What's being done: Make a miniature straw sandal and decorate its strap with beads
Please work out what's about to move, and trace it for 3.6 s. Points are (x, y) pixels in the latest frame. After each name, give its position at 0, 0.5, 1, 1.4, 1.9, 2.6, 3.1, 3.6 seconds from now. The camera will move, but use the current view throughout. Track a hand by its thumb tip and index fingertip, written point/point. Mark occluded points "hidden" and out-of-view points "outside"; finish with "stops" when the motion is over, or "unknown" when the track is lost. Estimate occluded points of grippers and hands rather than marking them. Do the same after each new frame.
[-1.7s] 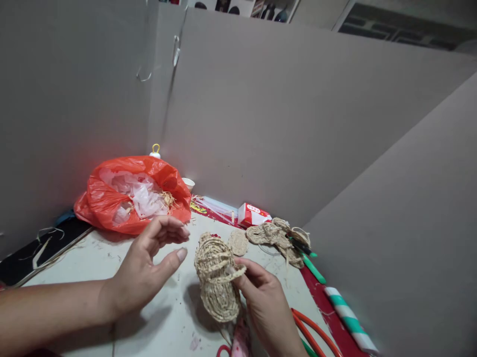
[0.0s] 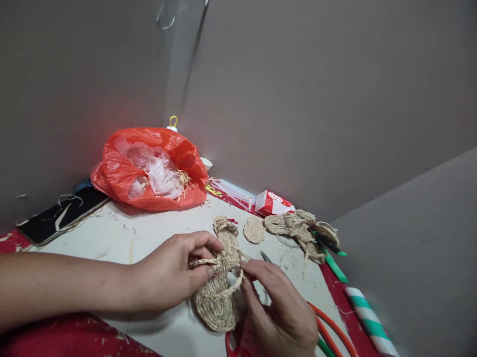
miniature woven straw sandal: (217, 289) (214, 296) (217, 293) (219, 295) (215, 300) (217, 296) (217, 294) (206, 297)
left hand: (215, 274)/(228, 260) (219, 268)/(223, 254) (225, 268)/(222, 251) (221, 273)/(222, 250) (218, 272)/(221, 251) (222, 271)/(222, 253) (224, 270)/(226, 261) (216, 275)/(216, 276)
right hand: (246, 278)/(239, 272) (238, 275)/(230, 268) (240, 277)/(234, 272) (245, 283)/(235, 276) (247, 295)/(239, 290) (242, 279)/(241, 274) (233, 277)/(233, 270) (219, 278)/(220, 267)

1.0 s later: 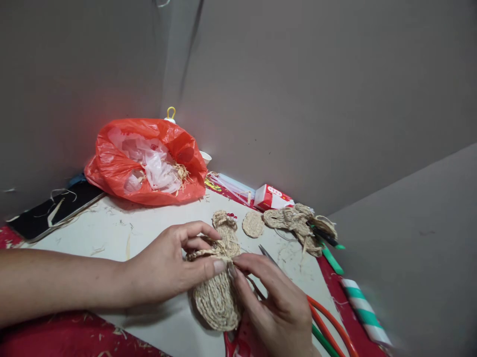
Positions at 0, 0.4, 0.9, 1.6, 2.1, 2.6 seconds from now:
miniature woven straw sandal: (215, 289) (218, 291) (213, 296) (216, 292) (216, 290) (204, 293)
left hand: (224, 264)/(221, 246) (220, 269)/(221, 245) (216, 268)/(220, 246) (221, 267)/(221, 248) (223, 266)/(225, 257) (214, 271)/(214, 271)
right hand: (239, 272)/(233, 267) (244, 278)/(235, 272) (246, 290)/(238, 286) (241, 275)/(240, 270) (232, 273)/(232, 266) (218, 273)/(219, 262)

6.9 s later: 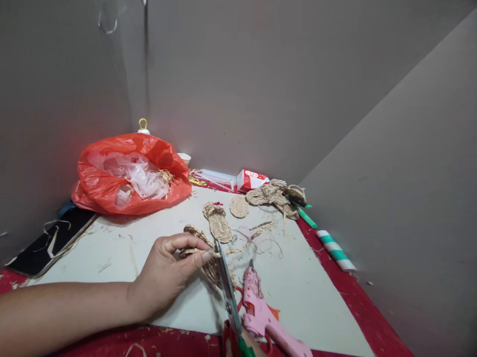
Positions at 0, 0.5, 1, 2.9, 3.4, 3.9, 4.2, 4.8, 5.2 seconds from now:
miniature woven straw sandal: (206, 260) (207, 261) (201, 247) (194, 258) (194, 258) (187, 259) (190, 263) (193, 257) (192, 263)
large scissors with orange and green handles: (233, 309) (232, 309) (296, 273) (259, 249) stops
long braided straw strand: (250, 238) (249, 237) (193, 214) stops
left hand: (210, 253)/(210, 256) (213, 259)/(212, 263) (204, 238)/(202, 241) (194, 223)/(193, 217) (193, 220)/(192, 215) (189, 219)/(191, 212) (194, 233)/(200, 220) (192, 227)/(197, 216) (191, 234)/(199, 225)
right hand: (228, 309)/(224, 283) (222, 295)/(216, 282) (299, 303)/(299, 298) (210, 253)/(209, 250) (209, 246)/(207, 244) (188, 247)/(190, 247) (191, 242)/(202, 255) (215, 238)/(210, 239) (200, 242)/(204, 245)

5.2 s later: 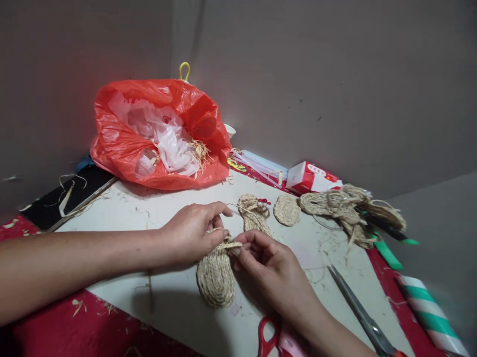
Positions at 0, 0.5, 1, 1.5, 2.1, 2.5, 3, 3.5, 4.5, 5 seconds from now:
miniature woven straw sandal: (215, 268) (211, 273) (212, 272) (214, 270) (208, 258) (207, 268) (207, 263) (206, 269) (204, 255) (202, 242)
left hand: (221, 231)/(233, 221) (219, 231)/(232, 229) (222, 235)/(220, 240) (194, 263)/(203, 250) (199, 248)/(206, 225) (209, 256)/(222, 235) (201, 256)/(220, 240) (209, 256)/(222, 247) (206, 238)/(215, 227) (209, 227)/(209, 215)
right hand: (232, 245)/(235, 248) (229, 252)/(233, 255) (236, 262)/(234, 272) (230, 265)/(231, 275) (231, 262)/(233, 245) (239, 242)/(224, 248) (237, 242)/(238, 256) (230, 237)/(228, 249) (248, 256)/(229, 238) (237, 256)/(231, 255)

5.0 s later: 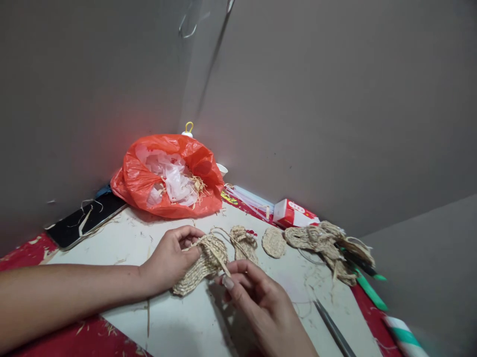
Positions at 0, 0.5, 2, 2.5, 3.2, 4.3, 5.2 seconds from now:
miniature woven straw sandal: (200, 264) (206, 263) (210, 273) (225, 312) outside outside outside
long braided straw strand: (218, 230) (218, 230) (218, 230) (218, 230) (218, 230) (260, 289) (225, 171)
left hand: (206, 250)/(206, 241) (208, 248)/(207, 239) (213, 261)/(211, 245) (220, 304)/(217, 267) outside/(250, 302) (285, 350)/outside (269, 214)/(264, 198)
right hand: (227, 275)/(224, 277) (230, 281)/(226, 288) (235, 273)/(237, 271) (255, 312)/(254, 303) unknown

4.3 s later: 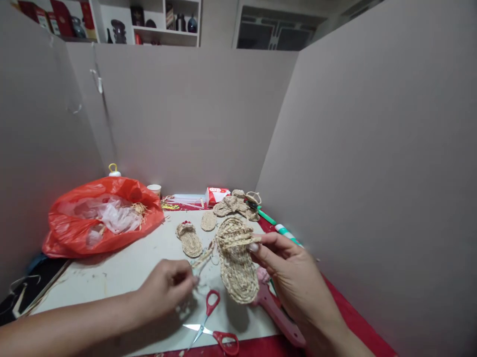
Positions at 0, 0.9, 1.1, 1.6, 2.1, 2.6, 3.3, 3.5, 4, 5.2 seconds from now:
miniature woven straw sandal: (237, 259) (189, 295) (164, 305) (148, 307) (158, 307) (159, 309) (159, 309) (161, 314) (162, 323) (166, 316)
long braided straw strand: (201, 262) (159, 194) (165, 199) stops
left hand: (197, 280)/(189, 295) (171, 210)/(172, 202) (163, 243)/(168, 248) (143, 296)/(159, 264) (153, 307)/(167, 283) (158, 306)/(167, 285) (164, 295)/(165, 282) (166, 298)/(168, 285) (158, 315)/(170, 291) (164, 308)/(168, 288)
right hand: (250, 243)/(254, 242) (202, 275)/(204, 274) (182, 288)/(179, 287) (171, 299)/(161, 296) (180, 304)/(170, 301) (180, 301)/(166, 303) (176, 297)/(172, 296) (173, 304)/(170, 309) (169, 317)/(174, 315) (168, 306)/(173, 306)

